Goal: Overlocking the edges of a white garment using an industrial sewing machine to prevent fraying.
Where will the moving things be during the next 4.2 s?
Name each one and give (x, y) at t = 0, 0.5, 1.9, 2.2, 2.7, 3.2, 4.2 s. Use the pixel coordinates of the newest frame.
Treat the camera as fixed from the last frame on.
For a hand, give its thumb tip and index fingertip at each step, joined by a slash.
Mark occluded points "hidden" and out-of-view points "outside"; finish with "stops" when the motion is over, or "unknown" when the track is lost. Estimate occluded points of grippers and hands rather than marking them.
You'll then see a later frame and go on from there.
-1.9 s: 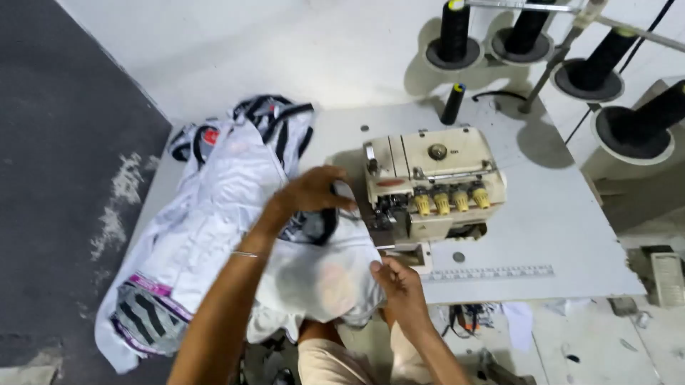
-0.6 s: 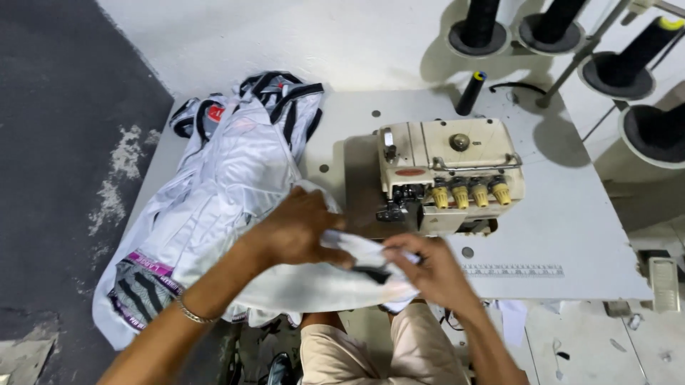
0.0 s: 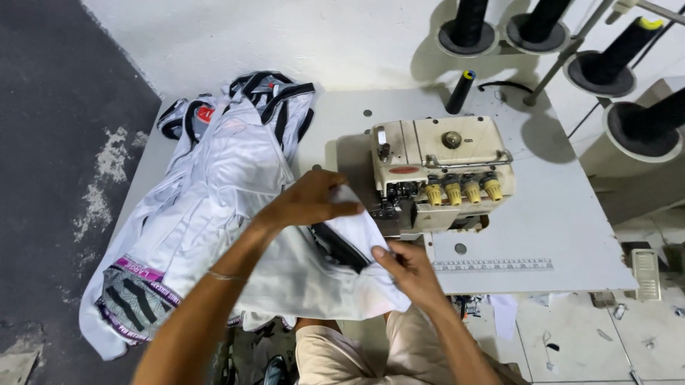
white garment with black trim: (316, 267) (298, 261) (304, 255) (301, 258) (303, 254) (303, 248) (306, 248)
left hand: (362, 210)/(338, 206) (384, 233)/(369, 219) (376, 205)/(378, 196) (377, 210)/(377, 190) (377, 212)/(374, 187) (374, 193)/(371, 177) (386, 225)/(386, 215)
right hand: (379, 256)/(373, 262) (388, 242)/(383, 254) (402, 245)/(396, 254) (400, 246)/(394, 251) (397, 245)/(392, 249) (394, 241)/(391, 250) (393, 266)/(406, 293)

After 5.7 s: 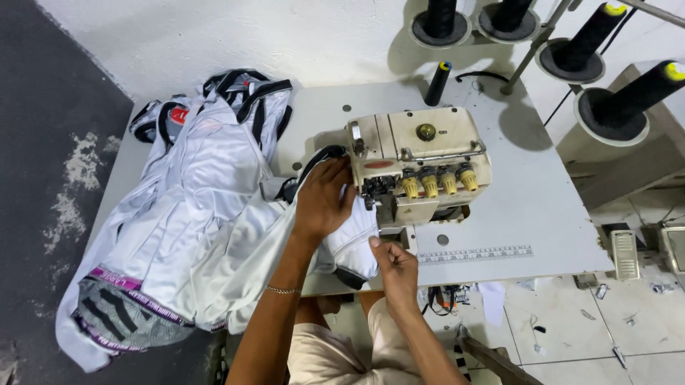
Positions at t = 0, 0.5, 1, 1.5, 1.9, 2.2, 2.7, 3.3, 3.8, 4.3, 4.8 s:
white garment with black trim: (278, 241) (284, 242) (290, 233) (280, 241) (282, 233) (278, 232) (279, 232) (276, 233) (284, 231) (280, 237) (286, 238)
left hand: (353, 184)/(355, 171) (256, 276)/(257, 260) (262, 161)/(255, 147) (362, 220)/(359, 203) (361, 208)/(356, 188) (357, 203)/(351, 184) (355, 195)/(350, 174) (353, 186)/(347, 167) (378, 221)/(350, 204) (353, 223)/(357, 204) (362, 217)/(361, 204)
right hand: (373, 240)/(384, 267) (388, 245)/(384, 246) (363, 264)/(373, 269) (376, 270)/(382, 279) (376, 257)/(378, 269) (373, 255)/(374, 265) (374, 249)/(382, 268) (373, 245)/(373, 254) (375, 249)/(367, 258) (374, 252)/(381, 265) (383, 249)/(398, 272)

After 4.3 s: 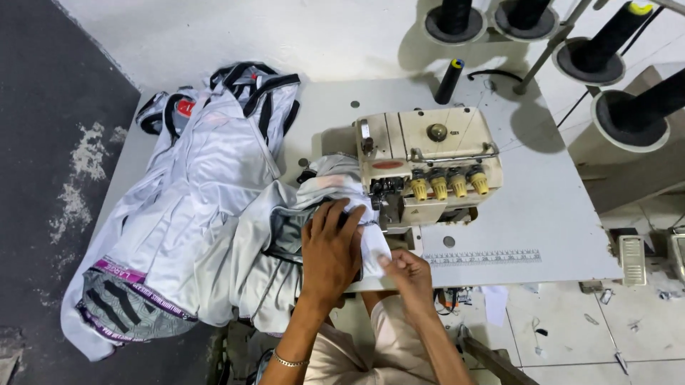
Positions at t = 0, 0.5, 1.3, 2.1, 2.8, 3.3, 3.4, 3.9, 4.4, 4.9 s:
white garment with black trim: (284, 241) (290, 242) (287, 242) (266, 250) (282, 235) (284, 235) (284, 235) (288, 236) stops
left hand: (358, 228)/(362, 209) (367, 223)/(366, 210) (366, 216)/(366, 200) (148, 162)/(129, 154) (362, 236)/(365, 229) (365, 225)/(370, 207) (364, 220)/(369, 204) (352, 226)/(364, 211) (377, 235)/(378, 226) (370, 209)/(371, 198)
right hand: (378, 258)/(385, 270) (388, 255)/(402, 278) (386, 248)/(402, 273) (367, 273)/(370, 268) (392, 281)/(390, 291) (390, 276)/(395, 291) (387, 276)/(392, 290) (386, 284)/(386, 281) (388, 286)/(389, 289) (386, 265)/(387, 271)

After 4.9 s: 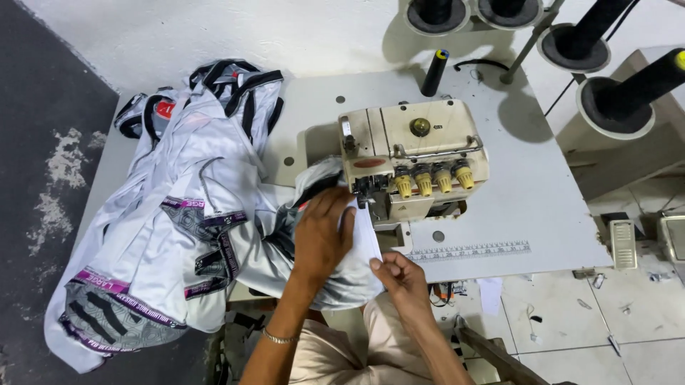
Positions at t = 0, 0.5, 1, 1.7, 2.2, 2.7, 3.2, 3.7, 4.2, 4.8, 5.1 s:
white garment with black trim: (270, 233) (266, 225) (269, 218) (267, 222) (270, 217) (265, 209) (265, 204) (262, 204) (257, 210) (247, 221) (252, 232)
left hand: (352, 208)/(353, 196) (336, 170)/(341, 163) (287, 277)/(286, 268) (350, 242)/(354, 229) (353, 229)/(354, 210) (346, 207)/(346, 194) (347, 199)/(345, 186) (343, 190)/(342, 178) (336, 176)/(337, 164) (314, 192)/(310, 169) (322, 211)/(312, 184)
right hand: (371, 263)/(373, 268) (360, 236)/(372, 238) (374, 238)/(379, 231) (366, 252)/(366, 232) (360, 242)/(359, 228) (360, 231)/(358, 218) (361, 232)/(360, 215) (365, 233)/(372, 213) (390, 231)/(385, 226) (375, 243)/(369, 250) (331, 249)/(327, 247)

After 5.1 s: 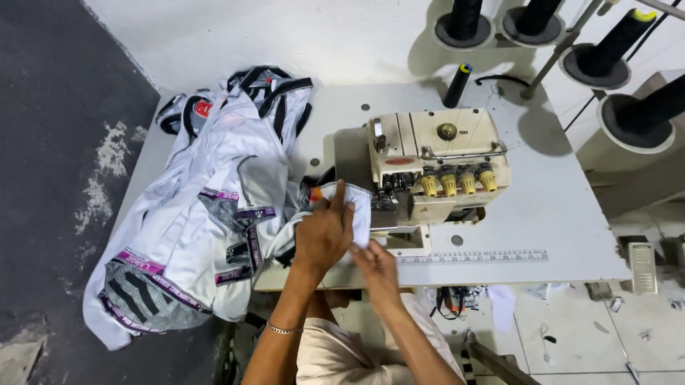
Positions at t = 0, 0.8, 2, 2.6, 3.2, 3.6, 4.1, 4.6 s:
white garment with black trim: (284, 225) (299, 234) (299, 235) (300, 231) (304, 226) (318, 211) (307, 225) (306, 225)
left hand: (351, 208)/(341, 183) (381, 235)/(373, 210) (385, 246)/(385, 211) (376, 234)/(382, 202) (337, 242)/(317, 212) (305, 176)/(297, 161) (386, 234)/(382, 213) (379, 224)/(382, 205)
right hand: (356, 246)/(352, 244) (386, 253)/(379, 255) (396, 242)/(389, 244) (388, 245)/(384, 247) (395, 259)/(388, 253) (377, 271)/(381, 277) (390, 281)/(390, 278) (392, 271)/(399, 271)

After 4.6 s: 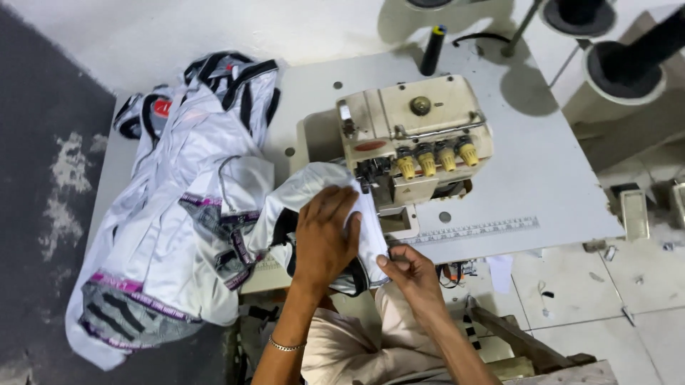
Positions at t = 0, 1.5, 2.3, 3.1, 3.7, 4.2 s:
white garment with black trim: (280, 225) (280, 211) (270, 201) (293, 238) (284, 266) (327, 307)
left hand: (356, 215)/(357, 194) (358, 205)/(355, 186) (339, 158)/(337, 136) (384, 264)/(375, 223) (305, 328)/(290, 307) (411, 375)/(380, 300)
right hand: (378, 260)/(385, 258) (370, 238)/(383, 234) (334, 230)/(347, 201) (400, 219)/(403, 233) (320, 290)/(314, 259) (387, 309)/(381, 327)

